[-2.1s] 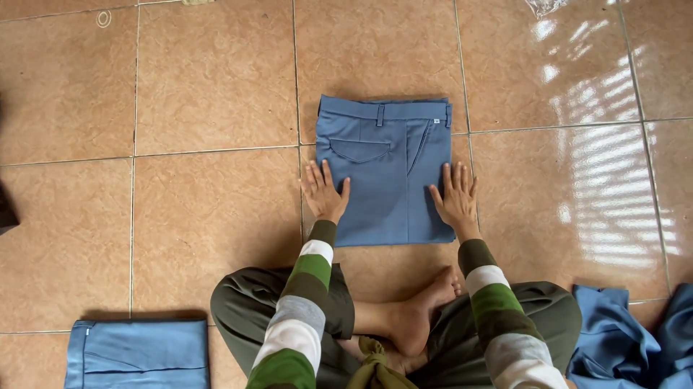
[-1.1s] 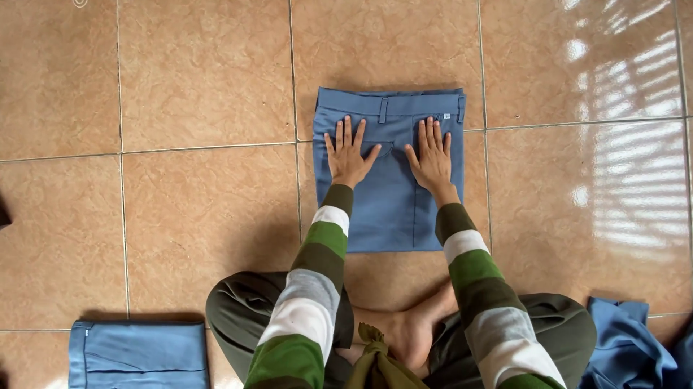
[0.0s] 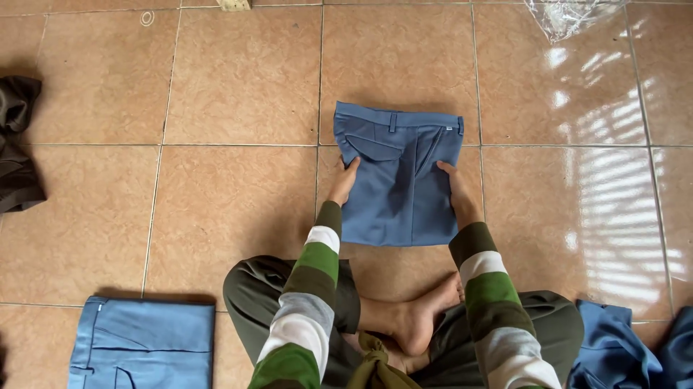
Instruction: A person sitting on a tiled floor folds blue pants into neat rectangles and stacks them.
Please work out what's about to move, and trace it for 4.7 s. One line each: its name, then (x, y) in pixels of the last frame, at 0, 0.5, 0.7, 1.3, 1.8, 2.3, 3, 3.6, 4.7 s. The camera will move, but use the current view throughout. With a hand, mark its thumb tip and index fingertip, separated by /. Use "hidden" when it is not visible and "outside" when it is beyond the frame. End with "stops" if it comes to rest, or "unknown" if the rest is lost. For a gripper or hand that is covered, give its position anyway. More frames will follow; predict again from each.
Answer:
blue pants: (397, 176) (382, 156) (342, 150) (188, 216) (156, 356) (188, 341) (178, 353) (171, 361) (183, 326)
left hand: (361, 151)/(342, 154) (325, 145)/(317, 145) (274, 151)/(271, 148) (109, 271)/(113, 269) outside outside outside outside outside
right hand: (433, 161)/(449, 164) (422, 138)/(435, 134) (378, 127)/(394, 121) (196, 179)/(213, 161) (128, 322)/(136, 293) (218, 290)/(215, 278) (196, 310)/(203, 283) (173, 331)/(155, 309) (168, 351)/(147, 332)

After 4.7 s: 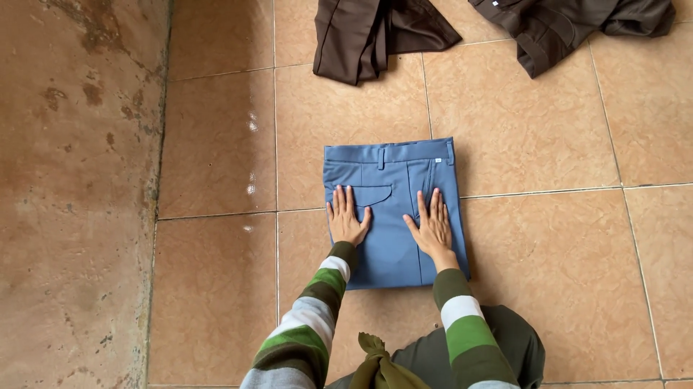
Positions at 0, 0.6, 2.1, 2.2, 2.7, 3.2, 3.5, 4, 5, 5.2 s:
left hand: (369, 209)/(350, 185) (437, 193)/(421, 160) outside outside outside outside outside outside outside outside
right hand: (405, 216)/(420, 191) (459, 203)/(485, 186) outside outside outside outside outside outside outside outside

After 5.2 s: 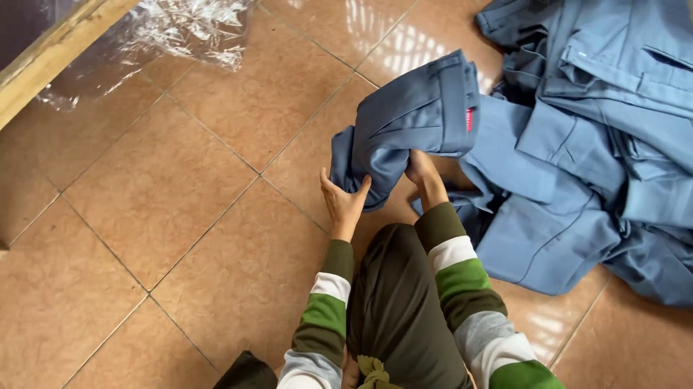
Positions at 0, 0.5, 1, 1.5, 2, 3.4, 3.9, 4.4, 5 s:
blue pants: (409, 128) (289, 164) (226, 223) (220, 237) (209, 242) (131, 270) (123, 263) (95, 155) (195, 226)
left hand: (368, 176)/(324, 167) (293, 211)/(249, 188) (179, 253)/(161, 265) (181, 278)/(170, 280) (182, 239)/(176, 240) (118, 228)/(75, 227) (46, 230)/outside outside (184, 288)/(167, 275)
right hand: (405, 141)/(397, 137) (284, 188)/(290, 191) (229, 253)/(247, 244) (251, 292)/(241, 264) (264, 256)/(256, 225) (226, 200)/(243, 183) (275, 222)/(283, 207) (222, 75)/(192, 50) (273, 242)/(268, 235)

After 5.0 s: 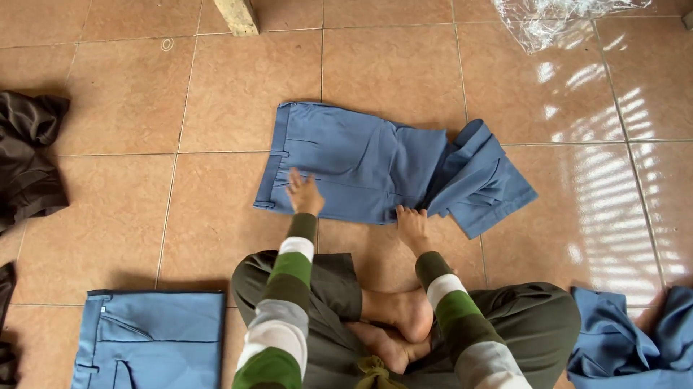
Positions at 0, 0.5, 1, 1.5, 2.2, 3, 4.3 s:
blue pants: (384, 168) (385, 160) (372, 163) (364, 163) (343, 173) (371, 153) (352, 172)
left hand: (314, 195)/(311, 176) (359, 197)/(342, 177) (339, 193)/(317, 176) (412, 209)/(405, 172) (304, 154)/(311, 129) (319, 187)/(332, 185) (386, 219)/(387, 215)
right hand: (399, 221)/(400, 212) (435, 202)/(433, 194) (443, 206)/(450, 191) (419, 186)/(419, 176) (449, 205)/(448, 194) (487, 201)/(493, 183) (494, 228)/(502, 221)

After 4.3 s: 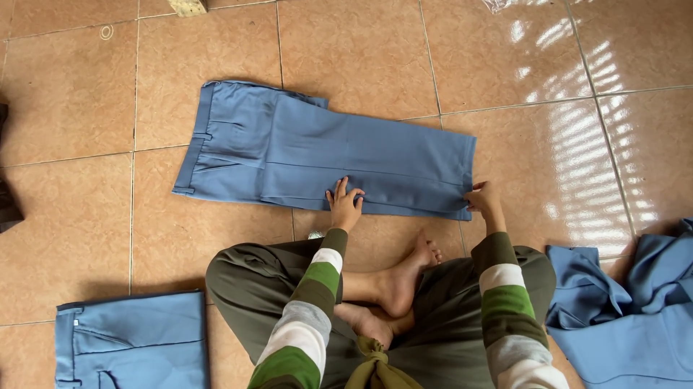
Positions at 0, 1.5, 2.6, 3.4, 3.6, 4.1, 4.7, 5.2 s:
blue pants: (323, 153) (352, 157) (300, 154) (299, 155) (299, 154) (297, 159) (306, 172) (302, 174)
left hand: (361, 198)/(362, 195) (295, 175)/(307, 180) (256, 175)/(225, 168) (328, 195)/(326, 193) (328, 194)/(325, 192) (330, 204)/(328, 199) (336, 220)/(334, 219) (336, 190)/(320, 168)
right hand: (469, 197)/(476, 189) (428, 188)/(436, 171) (387, 180)/(393, 157) (441, 182)/(444, 173) (448, 178)/(451, 173) (444, 192)/(449, 181) (459, 205)/(461, 197) (352, 192)/(353, 173)

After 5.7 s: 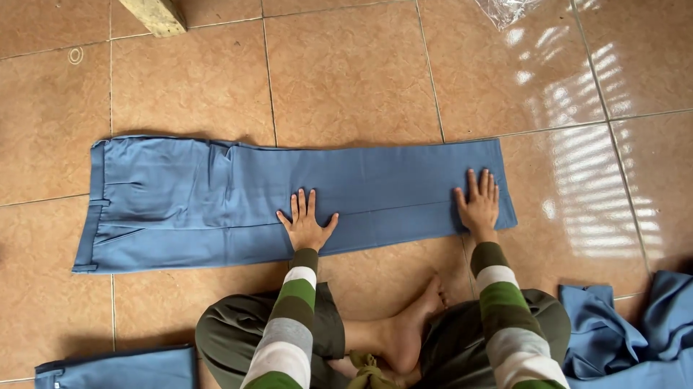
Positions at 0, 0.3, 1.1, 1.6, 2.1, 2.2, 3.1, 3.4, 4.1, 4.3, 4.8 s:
blue pants: (295, 201) (295, 201) (295, 201) (298, 202) (276, 202) (273, 202) (329, 197) (339, 199) (301, 196) (303, 193) (297, 197)
left hand: (336, 215)/(313, 191) (335, 214)/(313, 191) (334, 214)/(312, 191) (335, 213)/(313, 191) (335, 213)/(313, 191) (335, 214)/(313, 191) (340, 207)/(325, 189) (317, 216)/(304, 198) (317, 217)/(303, 199) (311, 218)/(299, 198) (317, 224)/(320, 206)
right hand: (455, 189)/(469, 170) (451, 180)/(469, 165) (466, 165)/(478, 149) (494, 196)/(512, 196) (419, 186)/(435, 172) (404, 190)/(420, 176) (462, 184)/(476, 170) (471, 185)/(484, 172) (317, 204)/(330, 184) (311, 206)/(325, 181) (331, 212)/(332, 190)

